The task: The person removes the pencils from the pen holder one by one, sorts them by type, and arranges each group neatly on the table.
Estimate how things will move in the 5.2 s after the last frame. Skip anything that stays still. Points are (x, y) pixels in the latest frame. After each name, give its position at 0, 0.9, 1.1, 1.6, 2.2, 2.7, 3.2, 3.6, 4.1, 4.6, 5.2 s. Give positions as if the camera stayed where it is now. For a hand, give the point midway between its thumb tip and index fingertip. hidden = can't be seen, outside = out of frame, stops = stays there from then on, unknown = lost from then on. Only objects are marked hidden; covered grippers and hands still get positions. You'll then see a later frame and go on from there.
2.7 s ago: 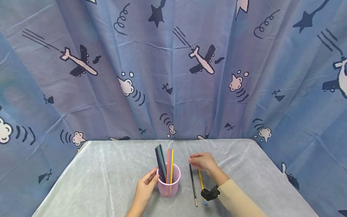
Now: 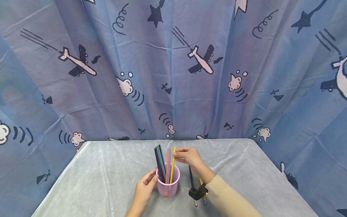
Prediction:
yellow pencil with blue eraser: (172, 169) (176, 161) (177, 158) (184, 151) (197, 155) (205, 160) (210, 166) (211, 170) (212, 171) (211, 176) (211, 180)
right hand: (180, 153) (184, 144) (186, 142) (194, 135) (205, 137) (212, 143) (215, 149) (216, 152) (216, 154) (214, 159) (212, 163)

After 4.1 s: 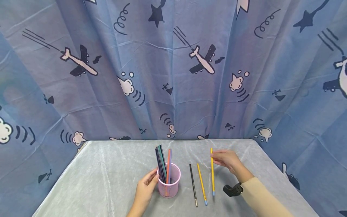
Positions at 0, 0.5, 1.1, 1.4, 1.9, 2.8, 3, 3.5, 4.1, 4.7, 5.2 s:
yellow pencil with blue eraser: (213, 172) (212, 176) (211, 181) stops
right hand: (217, 154) (215, 159) (213, 164) (213, 165) (212, 168) (202, 154) (197, 154) (185, 154) (179, 155) (177, 155) (183, 147)

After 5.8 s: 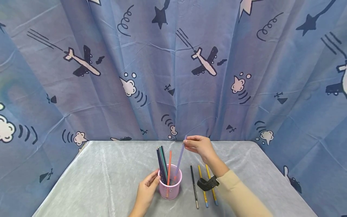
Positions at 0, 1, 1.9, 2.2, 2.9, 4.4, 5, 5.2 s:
purple pencil with pink eraser: (181, 159) (202, 151) (217, 161) (219, 164) (221, 173) (219, 184) stops
right hand: (191, 140) (213, 133) (223, 143) (225, 146) (223, 156) (220, 166) stops

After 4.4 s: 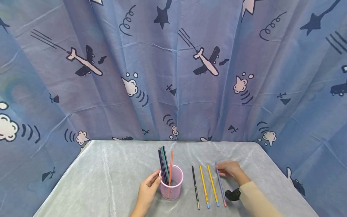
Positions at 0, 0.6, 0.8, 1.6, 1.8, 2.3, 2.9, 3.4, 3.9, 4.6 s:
orange pencil with yellow eraser: (170, 175) (170, 175) (170, 175) (170, 175) (170, 175) (170, 175) (170, 175) (170, 175) (170, 173) (180, 157)
right hand: (222, 167) (221, 169) (221, 169) (213, 161) (208, 160) (196, 158) (184, 156) (179, 155) (178, 154) (190, 138)

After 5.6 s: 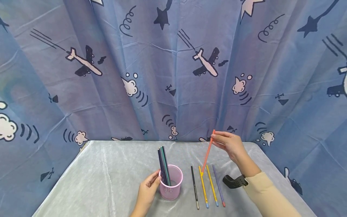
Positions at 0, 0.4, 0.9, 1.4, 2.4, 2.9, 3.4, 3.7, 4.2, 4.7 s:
orange pencil with yellow eraser: (208, 153) (216, 156) (223, 161) (227, 167) (228, 181) (228, 184) stops
right hand: (218, 134) (224, 137) (229, 141) (232, 148) (229, 163) (228, 166) (227, 169) (227, 169) (229, 165) (221, 162)

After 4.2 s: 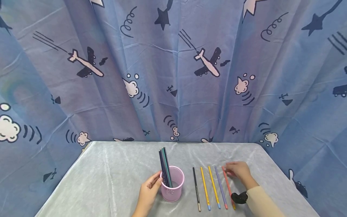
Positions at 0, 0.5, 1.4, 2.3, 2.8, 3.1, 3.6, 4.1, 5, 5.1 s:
left hand: (168, 173) (168, 173) (168, 173) (167, 173) (168, 173) (168, 173) (167, 165) (169, 163) (169, 158) (168, 157)
right hand: (231, 166) (224, 164) (202, 167) (188, 173) stops

